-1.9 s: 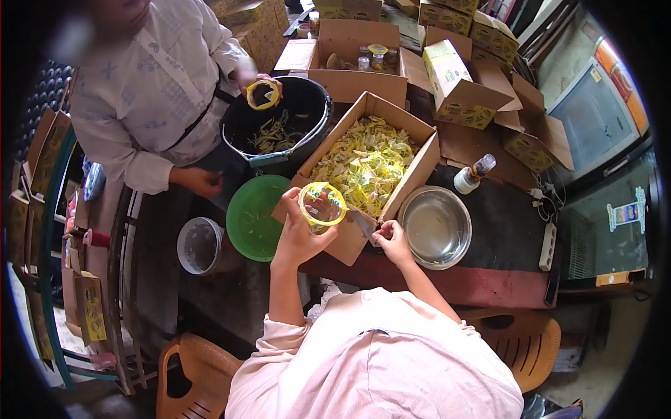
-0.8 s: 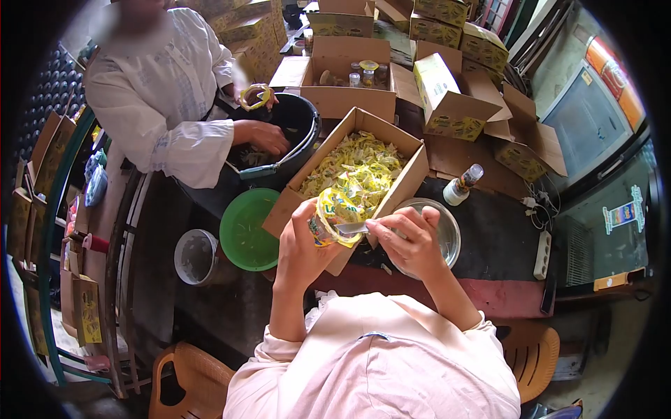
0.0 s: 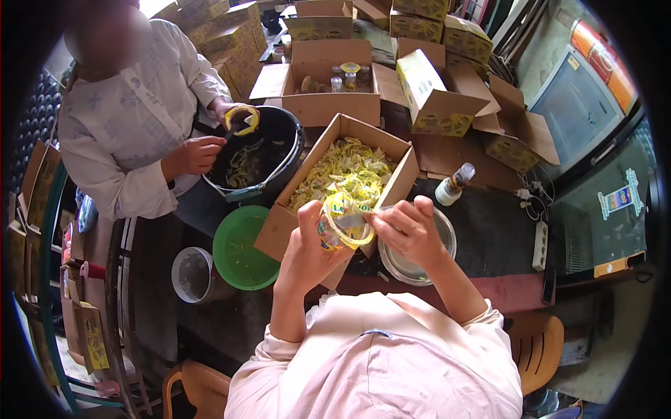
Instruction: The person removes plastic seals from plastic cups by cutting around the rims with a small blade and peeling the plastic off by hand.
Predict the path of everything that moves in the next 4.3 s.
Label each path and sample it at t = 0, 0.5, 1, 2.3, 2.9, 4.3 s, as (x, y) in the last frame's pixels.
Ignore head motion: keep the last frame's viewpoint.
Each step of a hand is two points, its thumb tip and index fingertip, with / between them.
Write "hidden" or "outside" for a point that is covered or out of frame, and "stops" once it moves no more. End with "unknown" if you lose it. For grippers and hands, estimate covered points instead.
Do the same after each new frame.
clear plastic cup with yellow rim: (344, 223) (344, 222) (333, 210) (332, 200) (338, 210) (347, 223)
small metal blade: (354, 219) (362, 212) (363, 186) (366, 181) (348, 204) (347, 217)
left hand: (358, 244)/(323, 203) (357, 246)/(325, 199) (344, 223)/(324, 188) (350, 225)/(326, 179) (350, 235)/(341, 194) (352, 252)/(360, 206)
right hand: (377, 228)/(376, 222) (384, 218)/(382, 213) (379, 198)/(372, 191) (381, 185)/(377, 180) (375, 204)/(366, 200) (376, 209)/(370, 210)

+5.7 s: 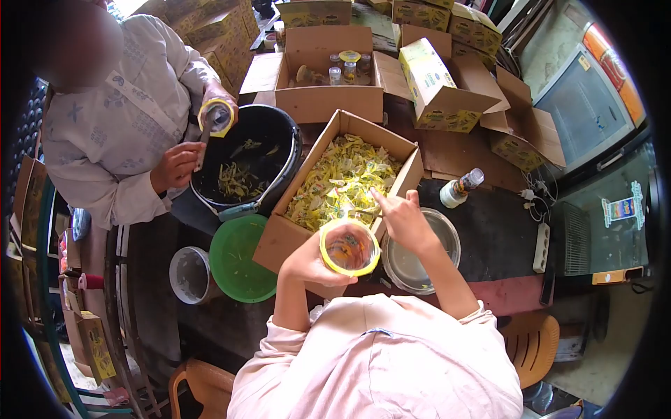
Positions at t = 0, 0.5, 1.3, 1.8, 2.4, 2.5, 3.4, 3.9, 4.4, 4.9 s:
clear plastic cup with yellow rim: (349, 248) (350, 226) (277, 252) (313, 265) (332, 295) (330, 300) (341, 284) (333, 273) (307, 276) (319, 253)
small metal blade: hidden (398, 197) (328, 244) hidden hidden hidden hidden hidden hidden hidden
left hand: (356, 284)/(366, 243) (360, 252)/(349, 202) (303, 267)/(276, 232) (332, 284)/(312, 246) (345, 317)/(338, 286) (345, 324)/(341, 291) (355, 307)/(348, 271) (343, 307)/(349, 267) (318, 315)/(323, 260) (331, 275)/(323, 231)
right hand: (387, 216)/(373, 193) (399, 206)/(402, 203) (328, 252)/(330, 240) (350, 228)/(357, 204) (351, 278)/(356, 272) (351, 283)/(355, 278) (362, 268)/(369, 265) (361, 265)/(363, 262) (377, 209)/(381, 209) (361, 218)/(359, 212)

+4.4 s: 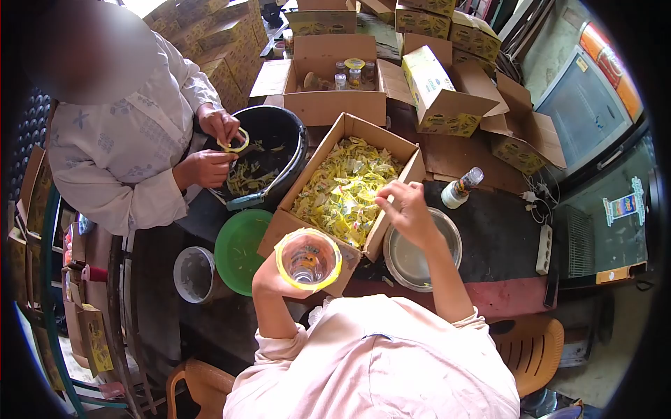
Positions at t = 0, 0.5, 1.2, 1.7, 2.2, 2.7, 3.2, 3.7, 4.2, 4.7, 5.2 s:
clear plastic cup with yellow rim: (308, 260) (321, 240) (323, 231) (326, 231) (312, 242) (289, 240) (266, 250) (266, 257) (283, 273) (286, 262) (296, 239)
small metal blade: hidden hidden hidden hidden hidden (332, 253) (332, 253) (332, 253) (332, 253) (330, 247) (350, 218)
left hand: (317, 298)/(324, 245) (331, 261)/(325, 220) (338, 249)/(319, 212) (340, 248)/(321, 211) (334, 266)/(317, 221) (303, 253)/(289, 214) (273, 258)/(268, 228) (274, 266)/(265, 235) (292, 280)/(280, 250) (298, 272)/(283, 240) (319, 247)/(294, 214)
right hand: (376, 201)/(380, 201) (362, 210)/(360, 205) (355, 222)/(358, 224) (351, 226)/(355, 227) (358, 210)/(361, 200) (361, 221)/(364, 220) (367, 231)/(372, 232) (384, 237)/(371, 253) (361, 259)/(368, 258) (331, 251)/(339, 241) (358, 227)/(358, 218)

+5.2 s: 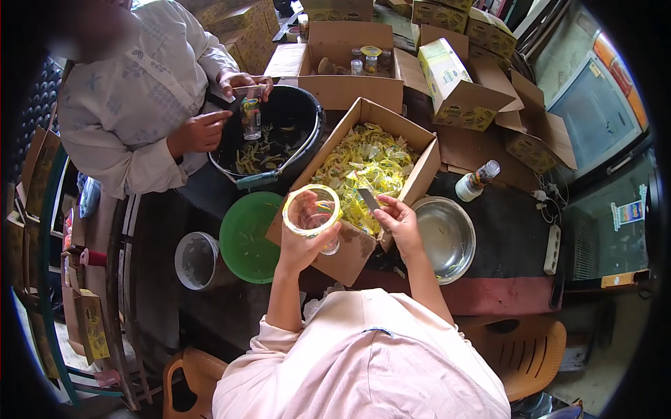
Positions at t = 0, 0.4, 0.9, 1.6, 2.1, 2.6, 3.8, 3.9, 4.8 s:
clear plastic cup with yellow rim: (313, 216) (325, 198) (335, 206) (344, 219) (341, 223) (341, 223) (346, 231) (349, 233) (347, 210)
small metal blade: (369, 200) (389, 195) (373, 207) (381, 207) (375, 208) (375, 208) (378, 206) stops
left hand: (339, 226)/(312, 189) (337, 218)/(315, 179) (366, 227)/(322, 189) (365, 243)/(324, 201) (356, 246)/(322, 202) (355, 247)/(322, 202) (363, 259)/(350, 205) (363, 261)/(353, 210) (370, 233)/(345, 190)
right hand: (376, 210)/(377, 200) (382, 206)/(391, 203) (370, 214)/(379, 216) (378, 218)/(384, 219) (376, 221)/(380, 221) (377, 221)/(381, 222) (378, 223)/(383, 218) stops

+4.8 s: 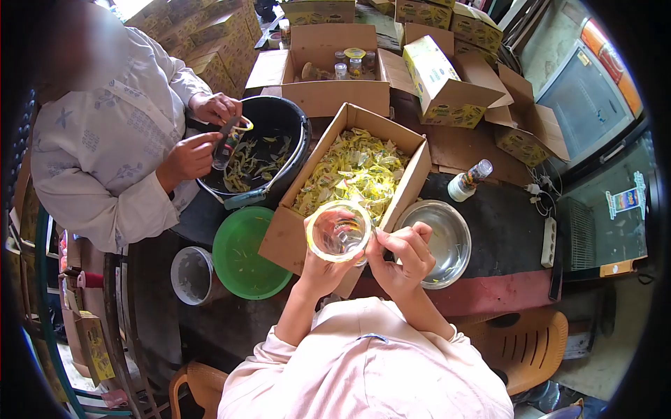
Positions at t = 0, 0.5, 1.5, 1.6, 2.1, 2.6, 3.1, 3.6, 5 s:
clear plastic cup with yellow rim: (339, 231) (335, 233) (335, 247) (335, 248) (337, 255) (334, 247) (335, 239) (335, 244) (316, 241)
small metal blade: (373, 226) (370, 227) (369, 237) (369, 237) (367, 232) (369, 232) (366, 220) (365, 224) (376, 203)
left hand: (364, 253)/(336, 211) (359, 255)/(332, 215) (361, 269)/(333, 223) (361, 271)/(336, 224) (357, 277)/(340, 232) (356, 276)/(336, 219) (353, 269)/(339, 216) (350, 278)/(343, 224) (325, 258)/(313, 216)
right hand: (375, 234)/(380, 238) (371, 236)/(375, 240) (372, 245)/(377, 250) (373, 246)/(377, 251) (371, 246)/(375, 248) (368, 246)/(375, 248) (367, 232)/(373, 236) (368, 236)/(373, 240) (383, 219)/(384, 214)

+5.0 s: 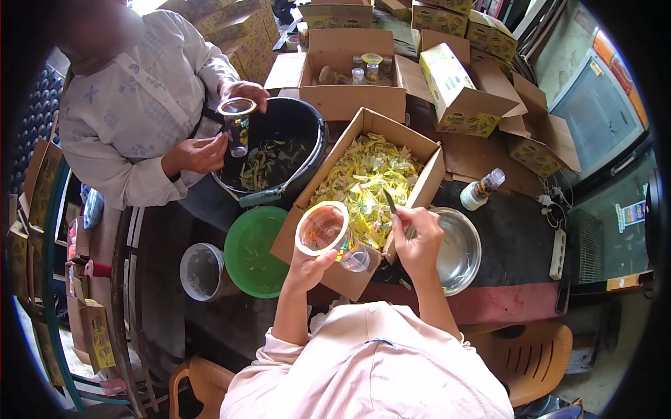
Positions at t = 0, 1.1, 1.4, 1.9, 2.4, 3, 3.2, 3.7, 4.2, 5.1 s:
clear plastic cup with yellow rim: (329, 236) (342, 247) (347, 249) (335, 241) (335, 239) (340, 238) (343, 239) (349, 244) (347, 242) (349, 236)
small metal blade: (390, 202) (367, 236) (369, 238) (390, 218) (375, 235) (376, 225) (376, 221) (381, 217) stops
left hand: (337, 253)/(328, 212) (364, 259)/(337, 222) (369, 264)/(345, 224) (362, 263)/(337, 216) (363, 266)/(331, 215) (362, 263)/(335, 216) (362, 266)/(342, 221) (365, 266)/(353, 223) (355, 274)/(353, 220) (376, 260)/(349, 214)
right hand: (396, 218)/(397, 213) (383, 239)/(381, 242) (388, 240)/(384, 242) (387, 233)/(394, 228) (372, 244)/(380, 246) (376, 237)/(382, 238) (377, 233)/(380, 236) (382, 230)/(386, 228) stops

